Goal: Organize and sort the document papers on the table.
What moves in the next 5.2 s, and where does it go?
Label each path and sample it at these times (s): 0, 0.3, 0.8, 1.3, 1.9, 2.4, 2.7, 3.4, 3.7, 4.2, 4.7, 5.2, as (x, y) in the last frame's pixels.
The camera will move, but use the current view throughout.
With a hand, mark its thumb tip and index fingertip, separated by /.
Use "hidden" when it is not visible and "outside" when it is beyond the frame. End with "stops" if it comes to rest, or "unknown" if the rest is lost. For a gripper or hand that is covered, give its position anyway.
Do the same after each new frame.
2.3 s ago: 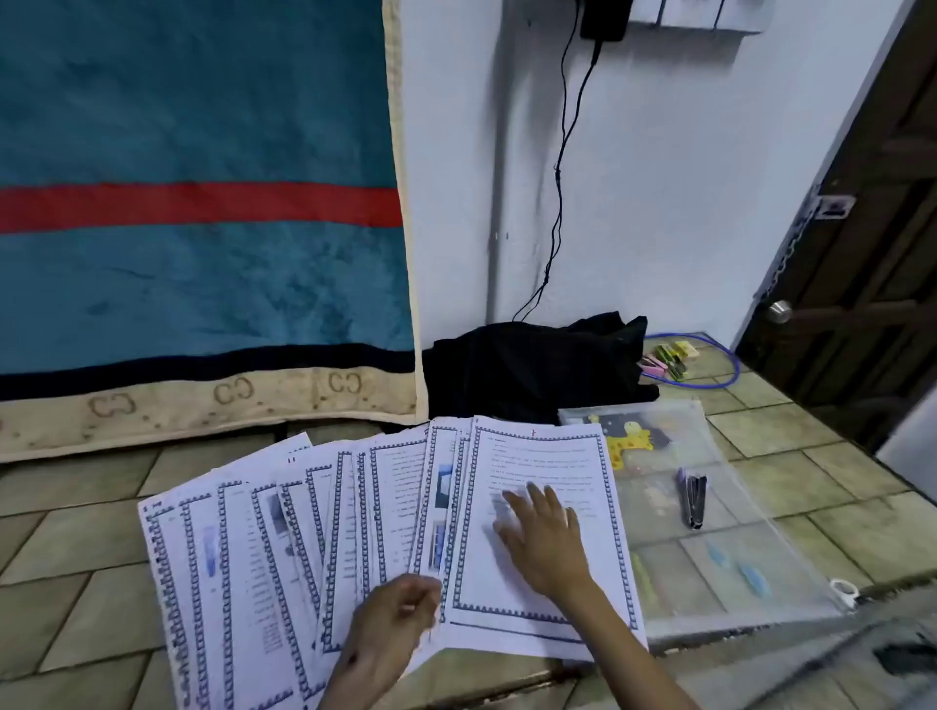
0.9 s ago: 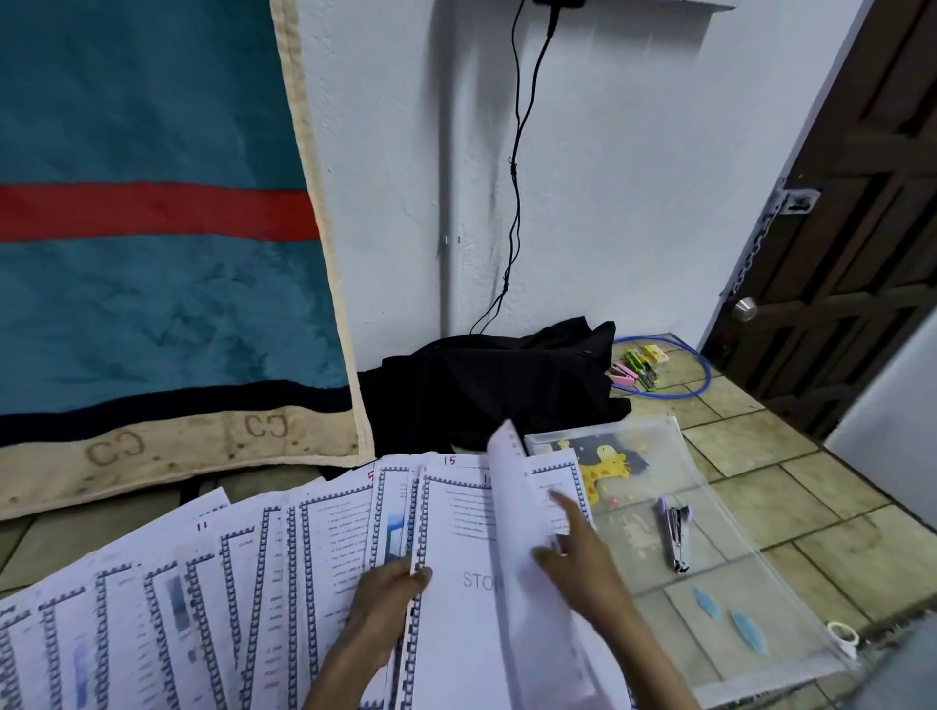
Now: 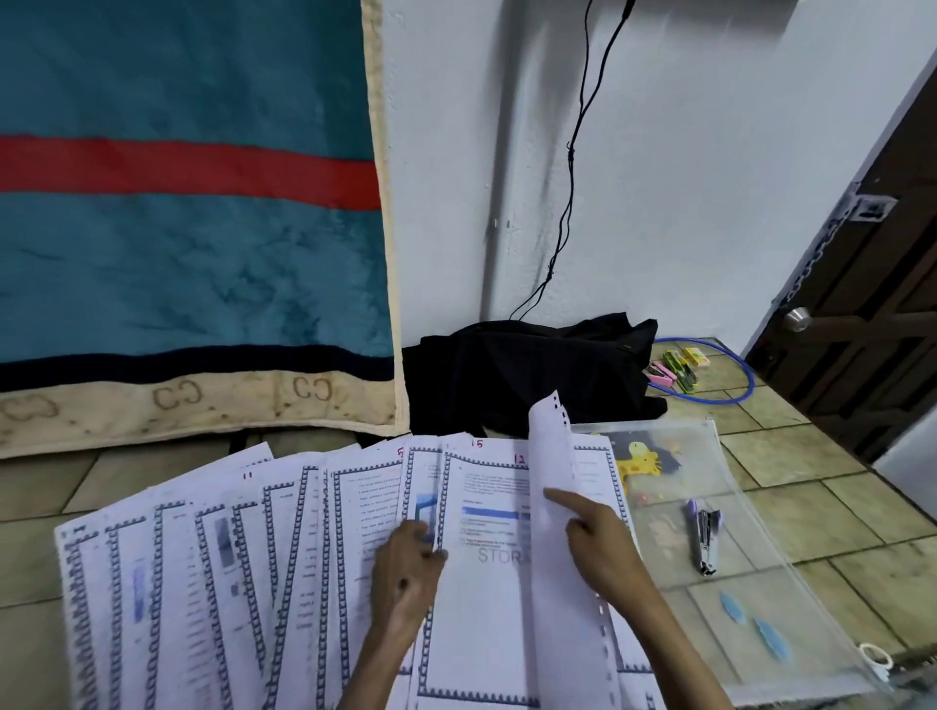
printed sheet numbered 7: (578, 549) (571, 556) (560, 553) (546, 545) (534, 533) (481, 539) (484, 548) (484, 535) (492, 534) (491, 524) (502, 523) (454, 525)
printed sheet numbered 10: (556, 571) (534, 571) hidden hidden hidden hidden hidden hidden hidden hidden hidden hidden
printed sheet numbered 12: (490, 571) (523, 564) (531, 563) hidden hidden hidden hidden hidden hidden hidden hidden hidden
printed sheet numbered 15: (420, 505) (420, 505) (464, 553) (531, 557) hidden hidden hidden hidden hidden hidden hidden hidden
printed sheet numbered 2: hidden hidden hidden (453, 550) (506, 554) (471, 557) (470, 563) hidden hidden hidden hidden hidden
printed sheet numbered 5: (366, 549) (366, 549) (366, 549) (366, 549) (366, 549) (366, 549) (370, 581) (428, 568) (431, 568) (434, 560) hidden hidden
printed sheet numbered 8: hidden hidden hidden hidden hidden hidden hidden (371, 571) (377, 569) (393, 540) (470, 559) hidden
printed sheet numbered 13: hidden hidden hidden hidden hidden hidden hidden hidden hidden hidden (383, 573) (456, 558)
left hand: (443, 549)/(426, 528) (491, 508)/(520, 532) (402, 531)/(404, 529) (495, 503)/(516, 532) (482, 504)/(501, 527) (397, 559)/(405, 527) (340, 554)/(315, 532) (459, 546)/(465, 515) (337, 557)/(309, 528) (383, 534)/(382, 525) (358, 555)/(334, 519) (423, 501)/(468, 507)
right hand: (581, 524)/(545, 484) (521, 514)/(512, 520) (540, 522)/(520, 498) (513, 501)/(527, 535) (516, 495)/(496, 501) (474, 519)/(471, 535) (469, 523)/(464, 473) (481, 517)/(470, 463) (490, 519)/(463, 503) (479, 506)/(464, 499) (484, 512)/(503, 447) (453, 499)/(466, 518)

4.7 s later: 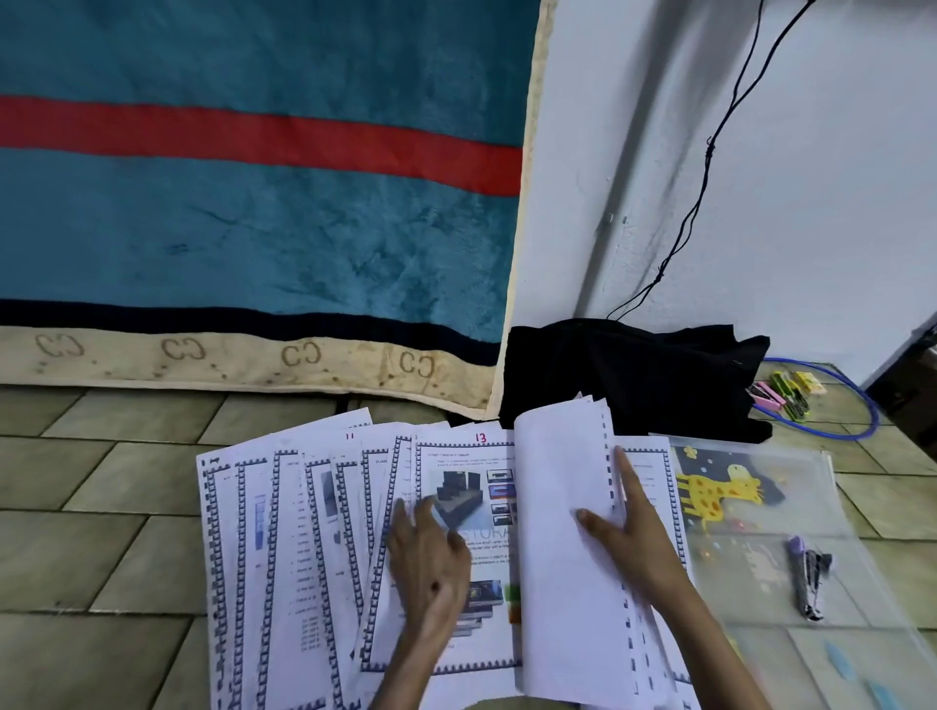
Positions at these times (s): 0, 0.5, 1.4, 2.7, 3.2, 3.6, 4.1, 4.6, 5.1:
printed sheet numbered 7: (656, 527) (634, 514) (621, 521) (599, 545) stops
printed sheet numbered 13: (471, 549) (553, 550) hidden hidden hidden hidden hidden hidden hidden
printed sheet numbered 3: hidden (441, 551) (528, 562) hidden hidden hidden hidden hidden hidden
printed sheet numbered 4: hidden hidden (423, 555) (435, 565) (405, 574) (453, 546) (448, 510) (448, 510) hidden
printed sheet numbered 6: hidden hidden hidden (386, 585) (372, 588) (401, 583) (398, 589) (409, 594) (475, 565)
printed sheet numbered 14: hidden hidden hidden (342, 603) (344, 593) (348, 582) (349, 585) (358, 590) (400, 577)
left hand: (450, 528)/(429, 490) (531, 489)/(569, 503) (498, 496)/(519, 505) (318, 536)/(310, 511) (336, 557)/(320, 526) (335, 554)/(324, 525) (346, 546)/(316, 511) (349, 530)/(363, 512) (333, 505)/(352, 504)
right hand: (579, 510)/(602, 449) (552, 491)/(559, 512) (540, 503)/(542, 496) (397, 519)/(409, 446) (379, 556)/(405, 488) (427, 543)/(453, 488) (352, 550)/(388, 495) (365, 530)/(387, 489) (480, 476)/(467, 440)

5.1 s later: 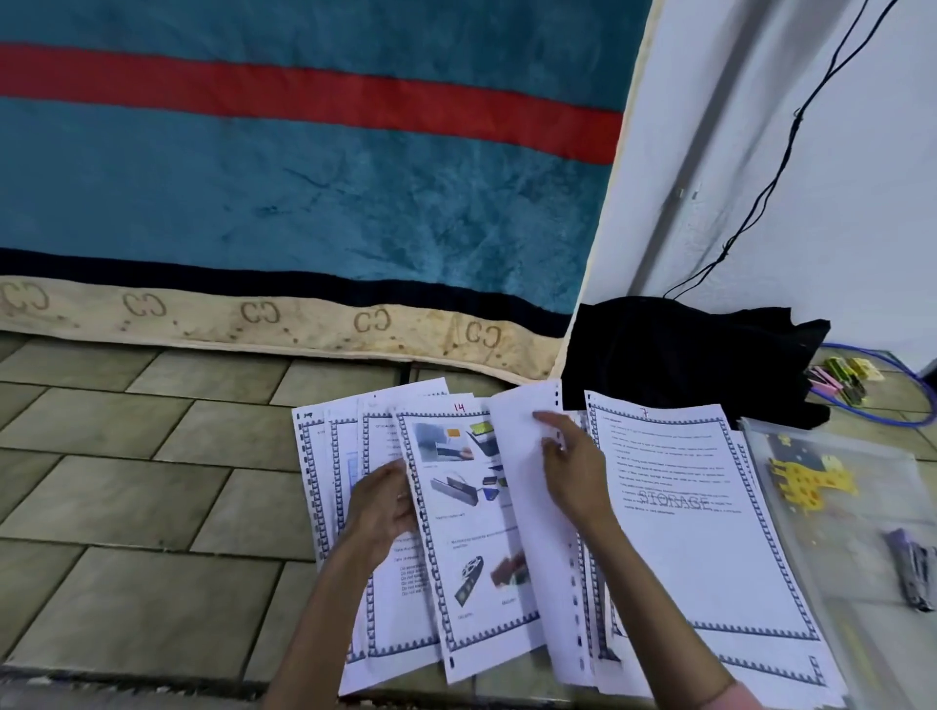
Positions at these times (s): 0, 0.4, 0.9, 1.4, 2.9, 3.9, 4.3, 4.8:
printed sheet numbered 7: (681, 512) (681, 512) (681, 512) (681, 512) (681, 512) (699, 521) (619, 512) (663, 518)
printed sheet numbered 6: (545, 527) (523, 528) hidden hidden hidden (465, 522) stops
printed sheet numbered 14: (476, 534) (505, 515) (522, 491) hidden hidden hidden hidden hidden
printed sheet numbered 9: (392, 542) (392, 542) (428, 525) (453, 509) hidden hidden hidden hidden
printed sheet numbered 1: (318, 498) (318, 498) (318, 498) (316, 482) (522, 423) (854, 567) stops
left hand: (410, 465)/(429, 465) (420, 428)/(489, 444) (383, 428)/(406, 448) (330, 484)/(299, 472) (468, 379)/(473, 366) (590, 487)/(546, 480) (497, 486)/(461, 475) (464, 484)/(431, 466)
right hand: (552, 444)/(538, 409) (478, 434)/(490, 417) (496, 430)/(505, 411) (466, 445)/(501, 385) (578, 405)/(564, 392) (647, 553)/(629, 496) (548, 543)/(551, 499) (593, 542)/(600, 489)

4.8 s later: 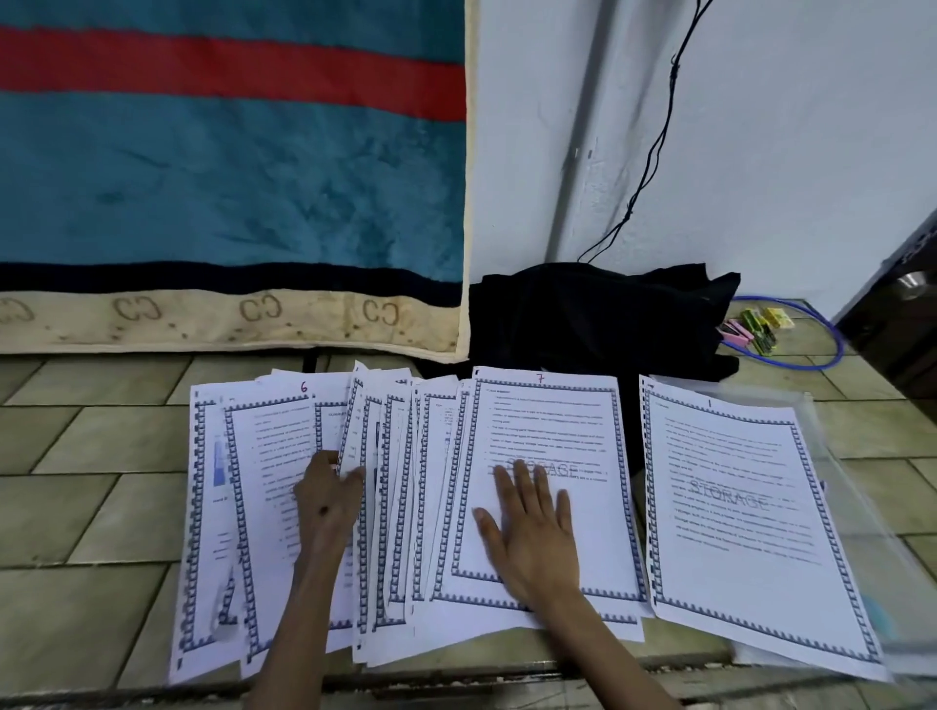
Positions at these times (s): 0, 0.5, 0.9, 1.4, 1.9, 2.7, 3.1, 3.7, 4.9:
printed sheet numbered 7: (545, 480) (547, 479) (543, 476) (567, 468) (582, 482) (611, 473) (597, 480) (589, 481) (526, 478)
printed sheet numbered 10: (512, 612) (512, 612) (508, 599) (507, 493) (550, 492) (597, 551) hidden hidden hidden
printed sheet numbered 12: hidden hidden hidden hidden (491, 501) (541, 494) (548, 493) (548, 489) hidden
printed sheet numbered 15: hidden hidden hidden hidden hidden (455, 435) (455, 435) (500, 497) (444, 441)
printed sheet numbered 2: hidden hidden hidden hidden hidden hidden hidden (439, 498) (416, 489)
left hand: (360, 466)/(329, 452) (465, 460)/(458, 464) (464, 461)/(478, 467) (449, 480)/(449, 472) (483, 422)/(548, 452) (496, 453)/(498, 444) (475, 429)/(512, 443) (476, 442)/(482, 452) (406, 453)/(392, 455)
right hand: (482, 511)/(500, 458) (496, 506)/(500, 459) (469, 467)/(493, 466) (594, 460)/(594, 412) (532, 453)/(538, 466) (604, 472)/(581, 475) (543, 452)/(542, 471) (544, 451)/(550, 479) (478, 447)/(491, 406)

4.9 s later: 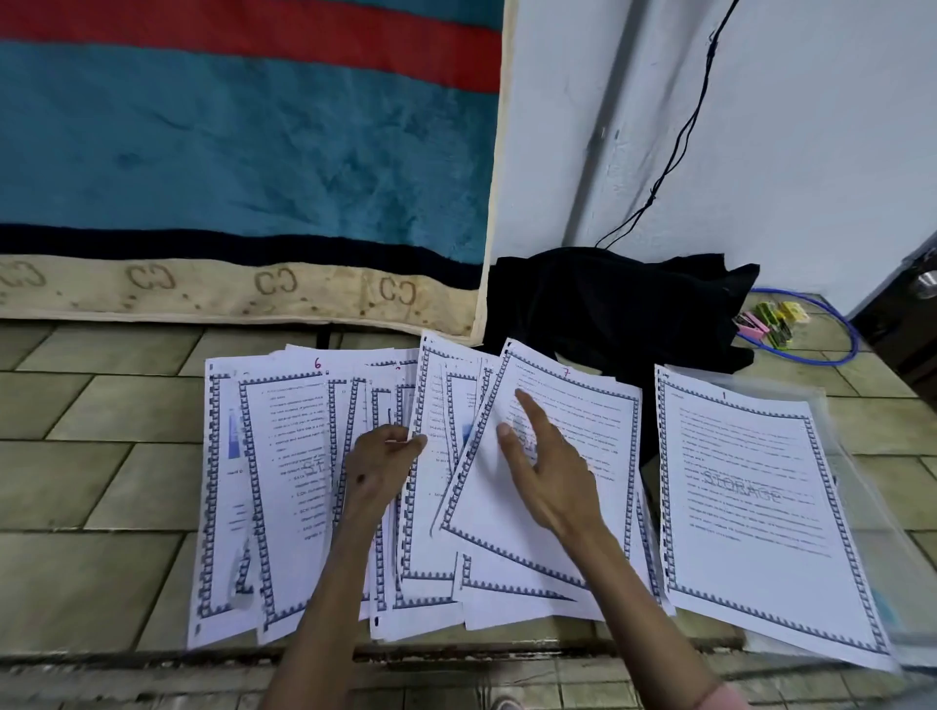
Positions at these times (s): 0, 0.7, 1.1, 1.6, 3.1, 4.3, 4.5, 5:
printed sheet numbered 7: (549, 461) (585, 464) (585, 464) (585, 464) (585, 464) (565, 465) (565, 469) (604, 448)
printed sheet numbered 12: hidden hidden hidden hidden hidden (455, 483) (471, 484) (506, 483)
printed sheet numbered 2: (432, 468) (449, 435) (460, 412) (538, 484) (729, 633) stops
printed sheet numbered 1: (754, 498) (754, 498) (763, 497) (696, 485) (758, 501) stops
right hand: (499, 429)/(511, 388) (484, 470)/(497, 429) (661, 465)/(670, 459) (640, 425)/(641, 453) (824, 508)/(861, 471) (458, 448)/(501, 422) (493, 442)/(511, 418) (567, 426)/(592, 404)

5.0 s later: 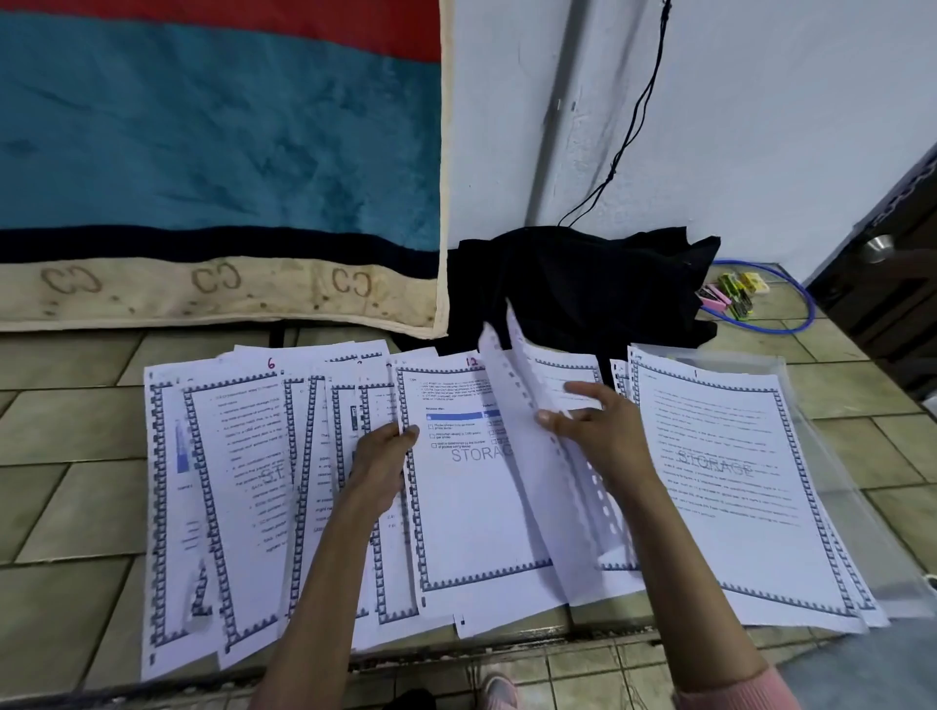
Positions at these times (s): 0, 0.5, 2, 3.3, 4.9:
printed sheet numbered 7: (568, 439) (582, 435) (539, 459) (531, 451) (529, 447)
printed sheet numbered 12: (476, 476) (433, 483) hidden hidden hidden
printed sheet numbered 3: hidden hidden hidden (378, 487) (307, 384)
left hand: (419, 430)/(425, 424) (393, 399)/(435, 419) (402, 388)/(477, 408) (328, 441)/(310, 444) (185, 322)/(180, 328)
right hand: (534, 414)/(559, 390) (593, 395)/(568, 371) (475, 413)/(458, 405) (415, 423)/(426, 415) (490, 414)/(489, 392)

